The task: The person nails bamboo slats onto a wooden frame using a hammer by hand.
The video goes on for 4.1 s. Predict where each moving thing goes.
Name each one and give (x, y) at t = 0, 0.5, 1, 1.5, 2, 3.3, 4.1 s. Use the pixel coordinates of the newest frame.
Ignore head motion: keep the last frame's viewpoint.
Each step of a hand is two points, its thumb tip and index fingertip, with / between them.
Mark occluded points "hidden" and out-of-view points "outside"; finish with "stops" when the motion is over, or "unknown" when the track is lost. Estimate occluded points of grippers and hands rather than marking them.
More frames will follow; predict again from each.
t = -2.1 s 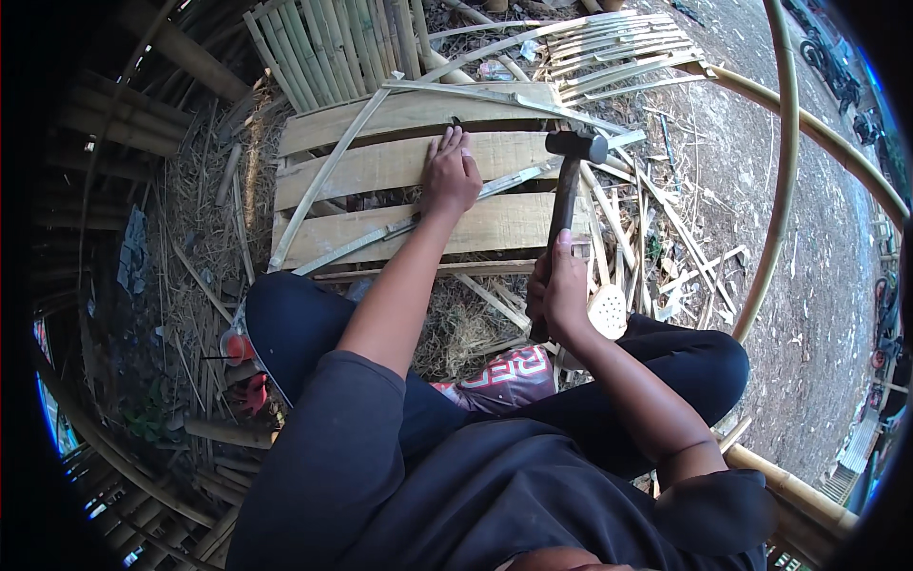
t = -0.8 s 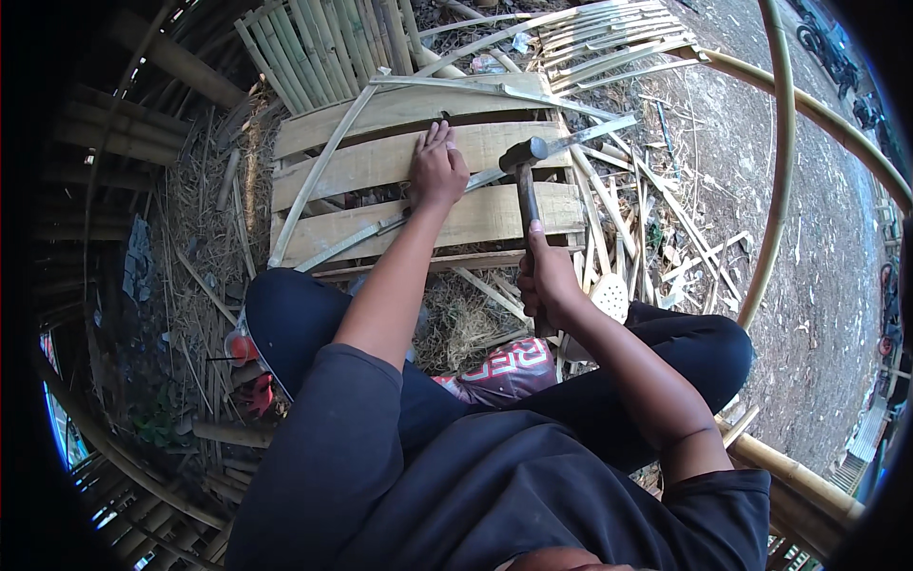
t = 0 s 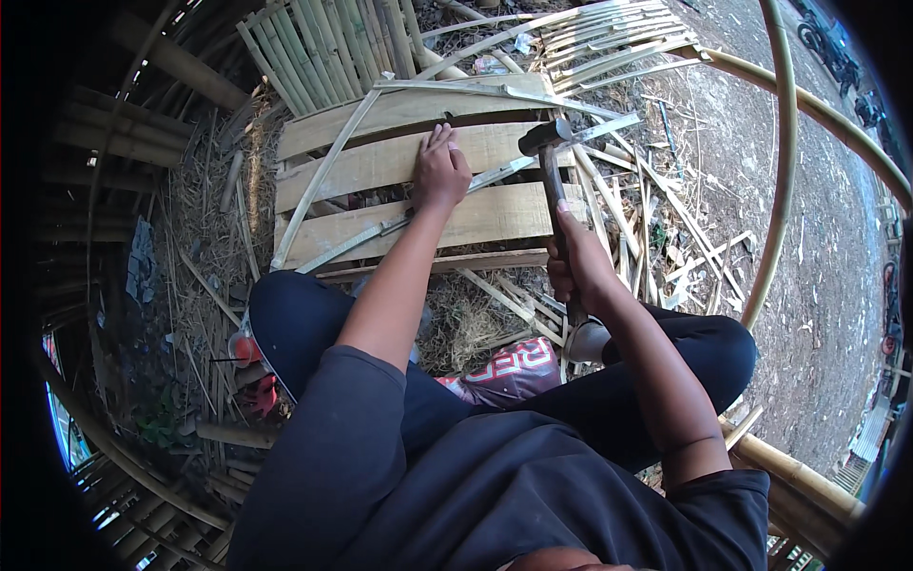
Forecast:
hammer with wooden handle: (552, 181) (519, 211) (507, 217) (541, 192) (531, 199) (531, 194) (582, 187)
left hand: (453, 144)/(455, 130) (447, 148)/(429, 123) stops
right hand: (560, 204)/(561, 250) (544, 246)/(572, 265) (538, 251)/(569, 262) (553, 235)/(564, 274) (548, 234)/(563, 276) (543, 228)/(556, 276) (568, 227)/(567, 262)

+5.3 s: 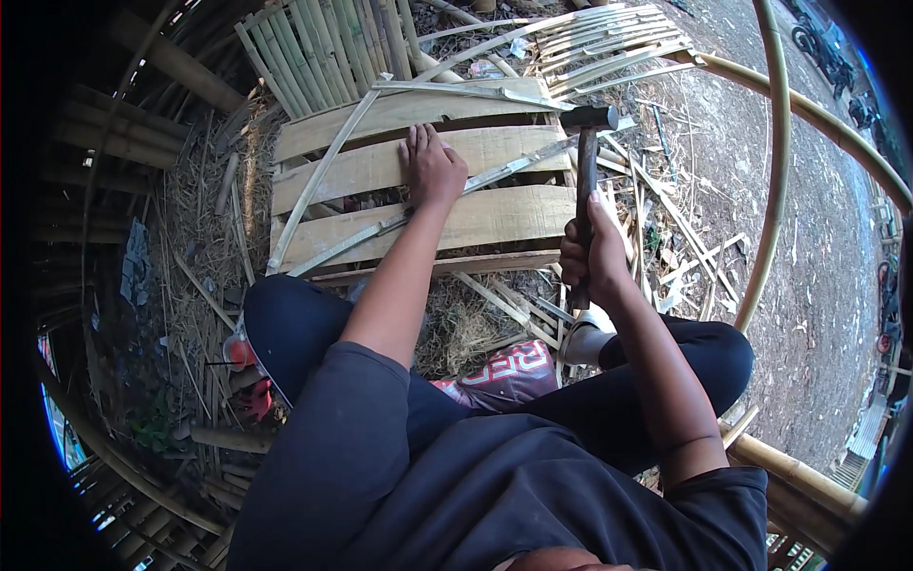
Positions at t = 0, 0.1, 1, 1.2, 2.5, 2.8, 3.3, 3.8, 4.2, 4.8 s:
hammer with wooden handle: (586, 168) (578, 177) (618, 161) (585, 155) (579, 161) (581, 162) (585, 164) (579, 164) (570, 161) (532, 204)
right hand: (591, 193)/(575, 236) (580, 200)/(566, 241) (617, 154)/(625, 182) (589, 144)/(598, 178) (578, 152)/(579, 178) unknown

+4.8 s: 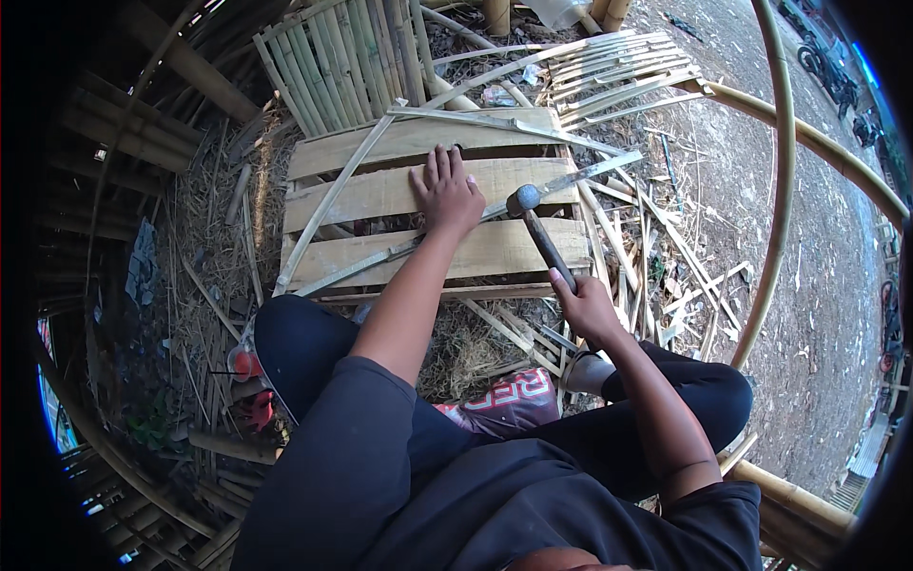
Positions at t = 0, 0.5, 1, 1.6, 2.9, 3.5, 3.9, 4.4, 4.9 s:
hammer with wooden handle: (541, 237) (537, 236) (568, 228) (566, 233) (539, 237) (545, 245) (548, 197) (540, 184) (546, 206)
right hand: (551, 272)/(569, 308) (547, 275)/(562, 302) (564, 264)/(572, 293) (564, 268)/(564, 304) (547, 265)/(552, 306) (538, 284)/(542, 317) (554, 241)/(558, 282) (543, 219)/(566, 229) (573, 465)/(627, 434)

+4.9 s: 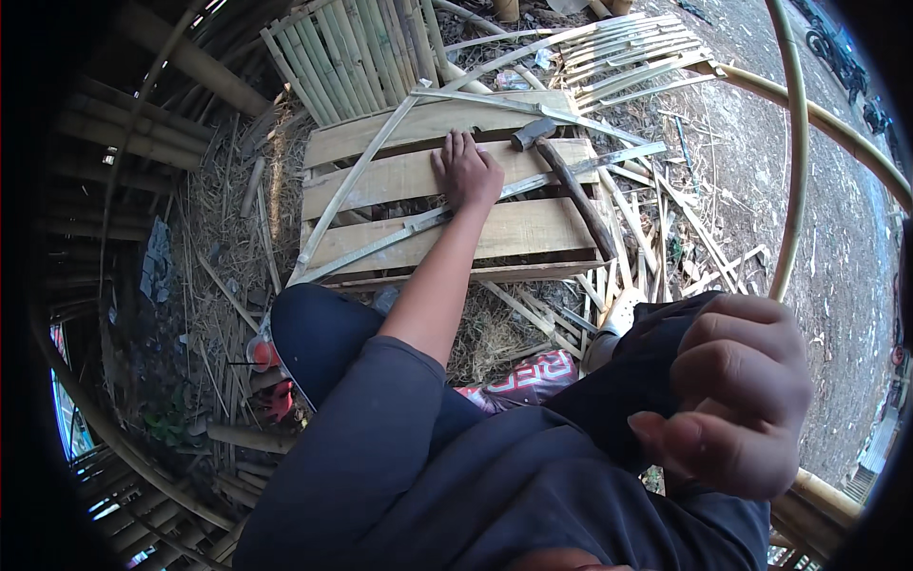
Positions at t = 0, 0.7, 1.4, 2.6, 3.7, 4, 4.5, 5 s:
hammer with wooden handle: (562, 176) (562, 176) (562, 176) (559, 173) (548, 150) (603, 65) (642, 62) (616, 68)
triangular bamboo slat frame: (511, 190) (511, 190) (511, 190) (511, 190) (500, 178) (468, 117) (410, 87) (464, 134)
left hand: (475, 150)/(458, 133) (473, 148)/(457, 131) (477, 150)/(459, 133) (513, 187)/(531, 177) (488, 193)/(490, 176) (462, 140)/(461, 116) (386, 106)/(409, 76) (466, 148)/(464, 129)
right hand: (603, 431)/(658, 392) (661, 482)/(672, 454) (644, 450)/(645, 435) (566, 256)/(573, 247) (544, 188)/(566, 209) (594, 114)/(619, 141) (656, 109)/(648, 136) (639, 118)/(644, 157)

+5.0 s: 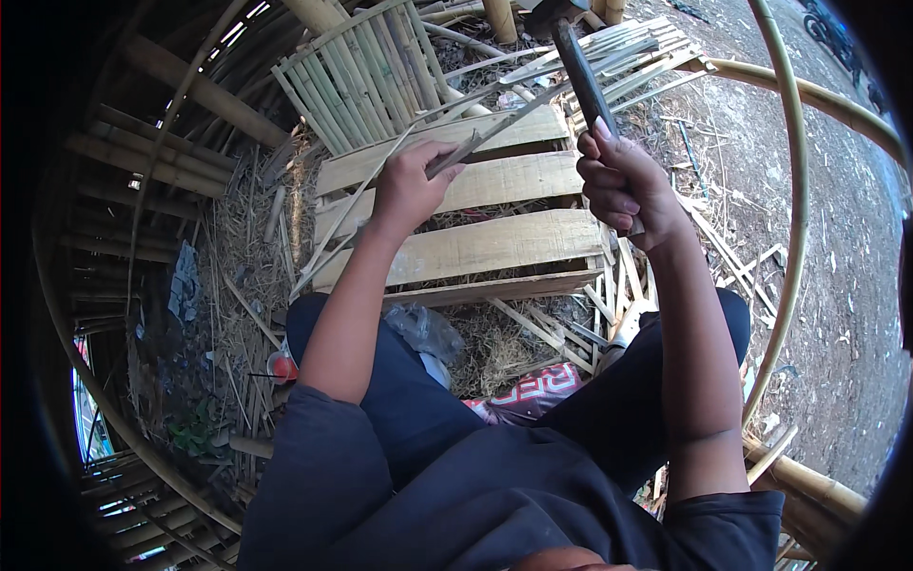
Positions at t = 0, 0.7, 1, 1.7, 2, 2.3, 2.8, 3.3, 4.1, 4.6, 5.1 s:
hammer with wooden handle: (581, 76) (566, 164) (575, 199) stops
triangular bamboo slat frame: (454, 156) (509, 219) (515, 211) (467, 239) stops
left hand: (457, 168)/(454, 150) (509, 239)/(509, 213) (501, 242)/(509, 202) (483, 372)/(492, 349) (478, 457)/(478, 452) (475, 439)/(470, 450) (441, 435)/(439, 419) (411, 530)/(415, 519) (416, 528)/(415, 521) (398, 514)/(395, 507) (379, 424)/(383, 423)
right hand: (596, 120)/(610, 158) (581, 209)/(598, 221) (588, 221)/(589, 222) (565, 279)/(576, 273) (533, 453)/(546, 446) (515, 443)/(527, 449) (529, 427)/(557, 396) (613, 494)/(616, 490) (645, 498)/(636, 495) (648, 465)/(657, 464) (595, 500)/(600, 479)

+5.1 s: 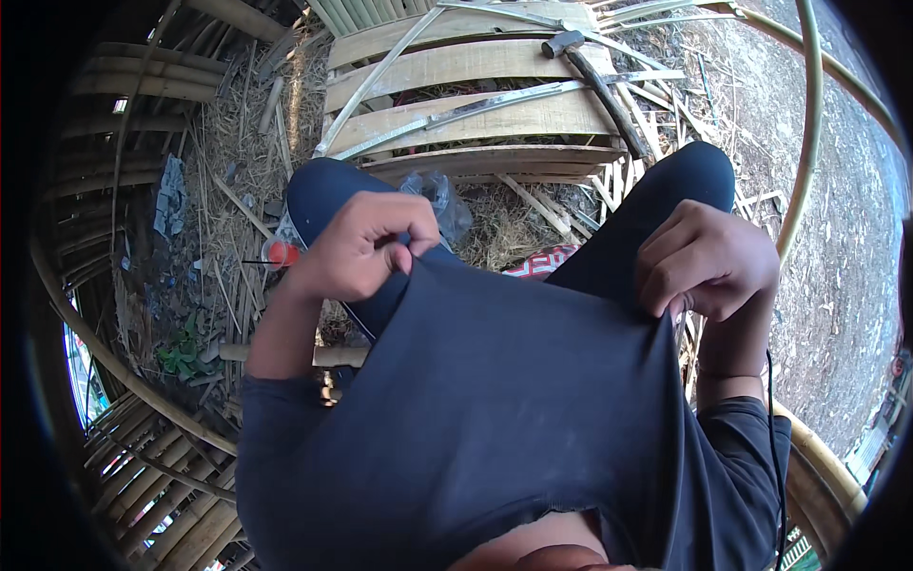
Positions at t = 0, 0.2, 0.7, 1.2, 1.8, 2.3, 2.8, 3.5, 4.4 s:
left hand: (407, 263)/(412, 260) (408, 244)/(425, 245) (426, 291)/(442, 292) outside (445, 549)/(443, 569) outside/(341, 568) (252, 553)/(247, 553) (179, 406)/(188, 384) (532, 198)/(523, 193)
right hand: (667, 322)/(660, 311) (661, 320)/(660, 301) (698, 397)/(711, 357) outside (676, 548)/(695, 522) (713, 570)/(711, 561) outside/(721, 565) (786, 325)/(775, 316) (544, 133)/(560, 129)

